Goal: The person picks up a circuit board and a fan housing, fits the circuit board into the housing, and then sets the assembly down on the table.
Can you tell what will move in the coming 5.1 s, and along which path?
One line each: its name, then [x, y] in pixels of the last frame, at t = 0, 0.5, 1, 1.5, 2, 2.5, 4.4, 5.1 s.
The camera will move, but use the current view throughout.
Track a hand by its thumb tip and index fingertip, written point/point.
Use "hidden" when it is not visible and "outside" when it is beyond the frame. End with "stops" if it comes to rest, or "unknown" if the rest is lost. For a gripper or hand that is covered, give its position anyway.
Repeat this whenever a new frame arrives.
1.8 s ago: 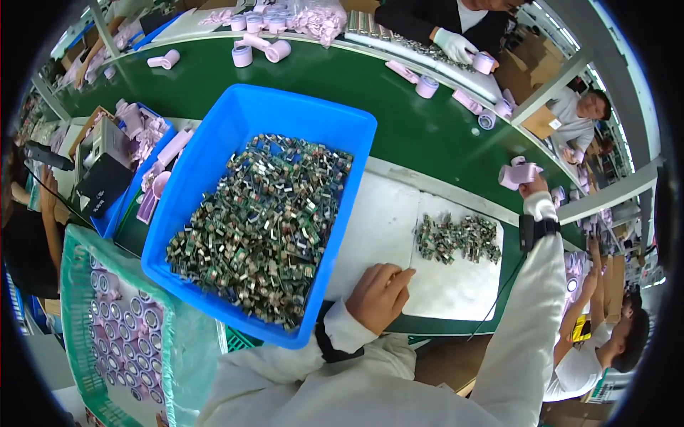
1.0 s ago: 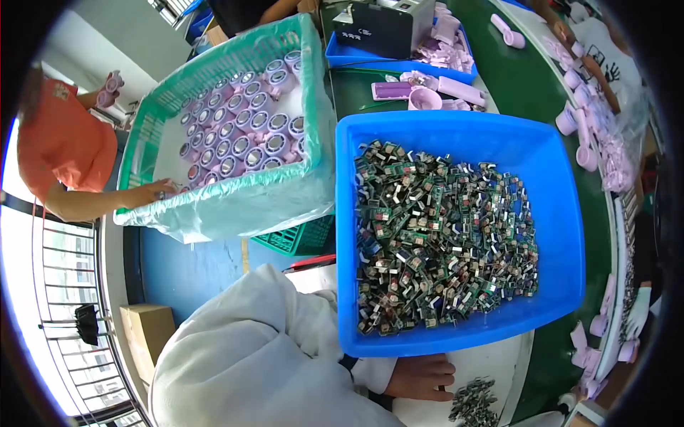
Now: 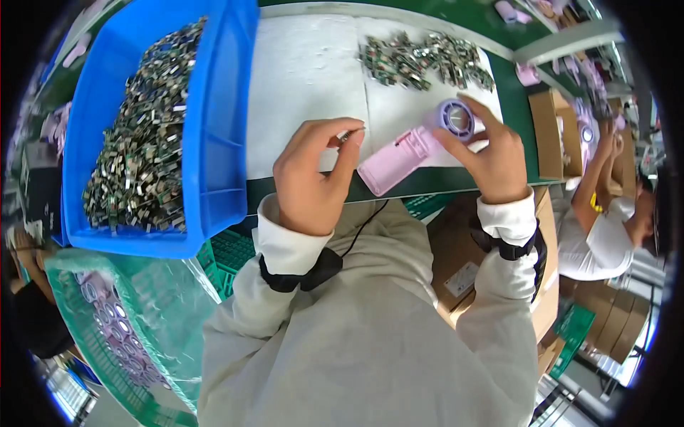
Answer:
pink handheld fan housing: [419, 144] [409, 151] [387, 144] [373, 143] [367, 141] [386, 145] [391, 148] [398, 155]
small green circuit board: [347, 135] [357, 191] [345, 190] [328, 187] [298, 157] [332, 135] [348, 152] [364, 169]
left hand: [363, 145]/[367, 132] [391, 183]/[397, 172] [384, 188]/[389, 175] [377, 190]/[382, 176] [358, 161]/[357, 142] [381, 131]/[380, 112] [383, 150]/[392, 131] [393, 168]/[406, 142]
right hand: [446, 143]/[460, 106] [410, 167]/[401, 151] [409, 169]/[398, 151] [399, 166]/[391, 152] [389, 151]/[395, 145] [407, 148]/[405, 135] [416, 156]/[415, 145] [413, 166]/[418, 158]

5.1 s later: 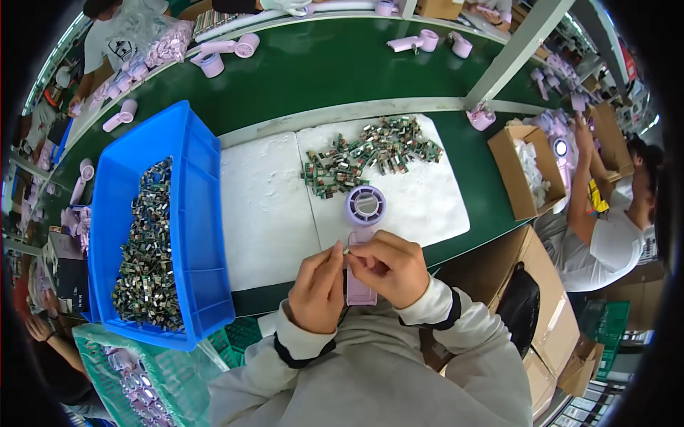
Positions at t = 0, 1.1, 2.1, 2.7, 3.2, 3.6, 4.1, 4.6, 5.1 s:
pink handheld fan housing: [363, 240] hidden [360, 42] stops
small green circuit board: [346, 252] hidden [362, 56] stops
pink handheld fan housing: [233, 46] [233, 46] [353, 221] [366, 248] [379, 239] [380, 235] [385, 236] [381, 251] [379, 235]
small green circuit board: hidden [304, 211] [305, 227] [319, 236] [343, 255] [337, 229] [357, 229] [357, 253] [355, 236]
left hand: [338, 266]/[341, 244] [307, 234]/[306, 209] [305, 233]/[299, 222] [316, 246]/[321, 221] [336, 255]/[349, 237] [340, 238]/[342, 214] [345, 242]/[352, 222] [344, 260]/[355, 246] [346, 244]/[353, 228]
right hand: [356, 259]/[358, 253] [286, 47]/[291, 36] [435, 226]/[433, 187] [389, 251]/[389, 230] [368, 239]/[366, 224] [369, 238]/[368, 226] [373, 244]/[370, 235] [369, 255]/[367, 247] [372, 249]/[367, 241]

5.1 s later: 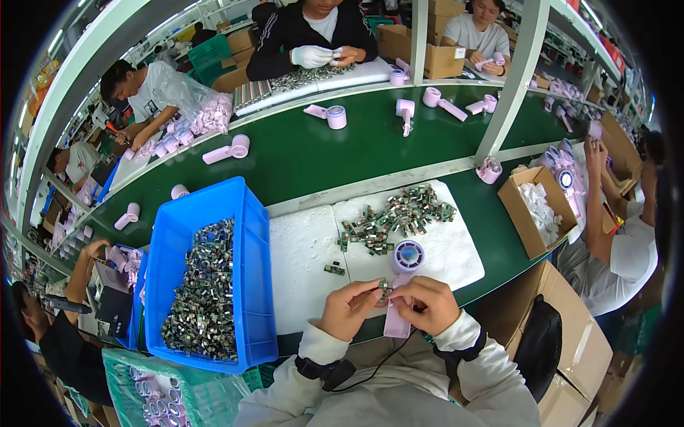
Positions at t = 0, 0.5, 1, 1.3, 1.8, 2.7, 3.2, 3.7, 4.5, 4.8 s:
pink handheld fan housing: [403, 286] [403, 291] [403, 286] [404, 287] [405, 287] [406, 288] [414, 284] [415, 279] [406, 123] [376, 127]
left hand: [377, 297]/[382, 283] [377, 297]/[381, 283] [377, 295]/[382, 280] [381, 298]/[388, 282] [381, 297]/[387, 281] [382, 297]/[387, 281] [385, 299]/[392, 284] [390, 303]/[392, 282] [355, 299]/[345, 286] [357, 307]/[347, 296]
right hand: [399, 299]/[395, 293] [402, 306]/[393, 298] [403, 304]/[397, 295] [406, 296]/[405, 289] [405, 294]/[406, 286] [404, 294]/[405, 287] [408, 292]/[408, 288] [401, 293]/[405, 289] [405, 115]/[403, 112] [338, 131]/[340, 118]

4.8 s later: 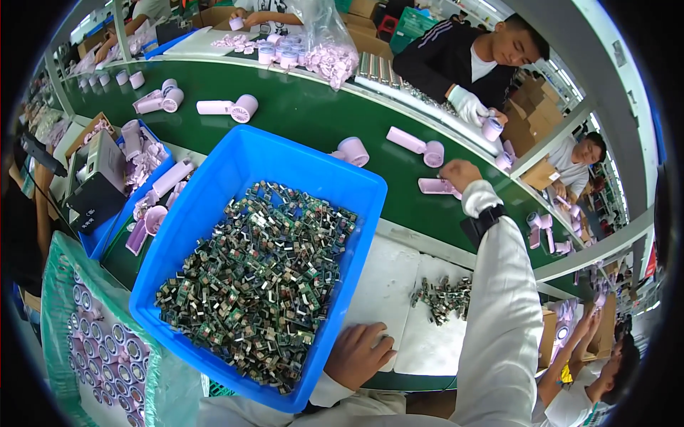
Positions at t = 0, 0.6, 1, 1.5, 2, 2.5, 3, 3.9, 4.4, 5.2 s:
pink handheld fan housing: [419, 146] [449, 151] [462, 336] [462, 380] [461, 372] [464, 371] [460, 376] [451, 379] [447, 376] [453, 375]
small green circuit board: hidden hidden hidden [415, 372] [419, 379] [420, 349] [427, 355] [424, 368] [421, 366] [425, 358]
left hand: [390, 353]/[391, 342] [387, 351]/[389, 344] [378, 334]/[386, 325] [402, 367]/[413, 363] [405, 375]/[416, 371] [414, 342]/[422, 331] [413, 354]/[427, 342] [407, 365]/[419, 356] [410, 364]/[421, 355] [412, 353]/[420, 341]
right hand: [443, 173]/[449, 162] [446, 170]/[454, 154] [472, 320]/[487, 290] [448, 363]/[457, 347] [435, 357]/[435, 349] [437, 354]/[441, 346] [430, 362]/[436, 358] [424, 372]/[430, 365] [421, 383]/[429, 379] [430, 363]/[438, 353]

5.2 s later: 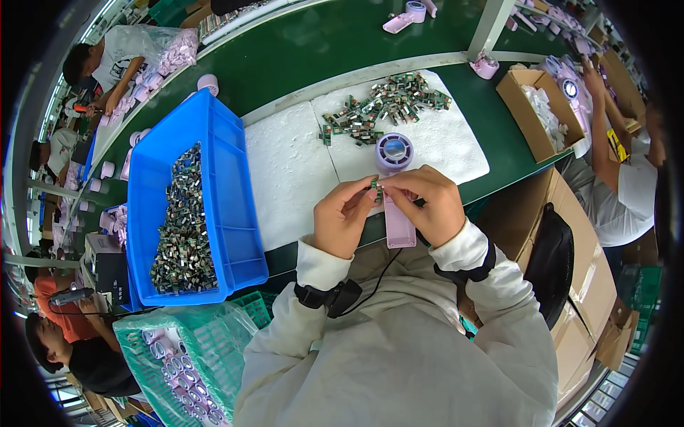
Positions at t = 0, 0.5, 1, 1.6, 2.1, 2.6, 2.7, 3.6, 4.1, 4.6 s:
pink handheld fan housing: [398, 188] [403, 189] [395, 191] [371, 182] [329, 187] [317, 93] [345, 56] [367, 21] stops
small green circuit board: [376, 190] [382, 194] [382, 196] [380, 198] [377, 200] [380, 66] [379, 51] hidden hidden hidden
pink handheld fan housing: [207, 84] [207, 84] [207, 84] [207, 84] [207, 84] [207, 84] [207, 84] [159, 82] [400, 164] [408, 181]
small green circuit board: hidden hidden hidden hidden hidden [339, 223] [326, 228] [326, 210] [326, 199] [371, 208]
left hand: [373, 196]/[374, 179] [374, 201]/[378, 182] [374, 209]/[378, 185] [384, 201]/[390, 178] [334, 149]/[318, 135] [346, 226]/[332, 218] [339, 234]/[326, 227] [365, 219]/[352, 213] [342, 211]/[333, 194] [373, 216]/[373, 196]
right hand: [396, 194]/[390, 176] [402, 192]/[398, 173] [395, 199]/[394, 177] [406, 194]/[401, 169] [406, 196]/[396, 158] [416, 87]/[400, 62] [400, 47]/[401, 37] [284, 61]/[288, 31] [425, 161]/[419, 117] [406, 197]/[398, 178]

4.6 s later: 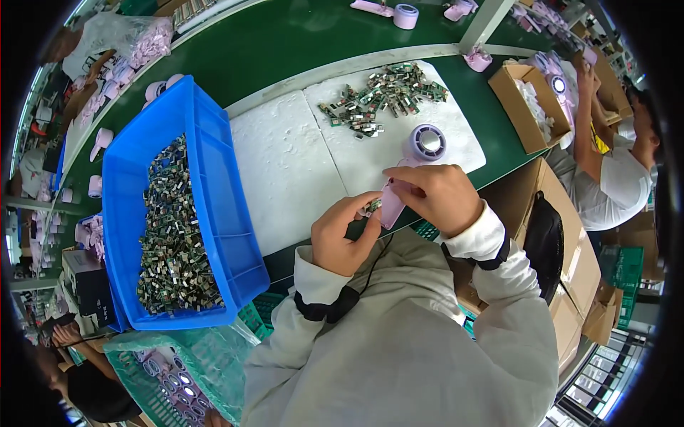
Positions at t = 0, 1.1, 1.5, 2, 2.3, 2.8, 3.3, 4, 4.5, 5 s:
pink handheld fan housing: [408, 176] [400, 205] [395, 217] [383, 226] [402, 203] [410, 203] [406, 206] [402, 198] [402, 200] [409, 192]
small green circuit board: [373, 206] [377, 174] [381, 175] [382, 173] [378, 185] [383, 195] [378, 200] [376, 198] [372, 193] [374, 191]
left hand: [375, 214]/[376, 194] [383, 185]/[377, 165] [385, 186]/[381, 167] [376, 188]/[372, 171] [373, 200]/[376, 180] [374, 206]/[380, 186] [371, 211]/[376, 193] [369, 206]/[372, 189] [367, 200]/[368, 182] [367, 199]/[369, 180]
right hand: [407, 193]/[399, 174] [405, 174]/[402, 169] [402, 174]/[399, 169] [402, 180]/[399, 174] [396, 195]/[394, 186] [398, 199]/[396, 192] [395, 205]/[394, 197] [399, 217]/[390, 204] [394, 198]/[388, 188] [397, 192]/[392, 169]

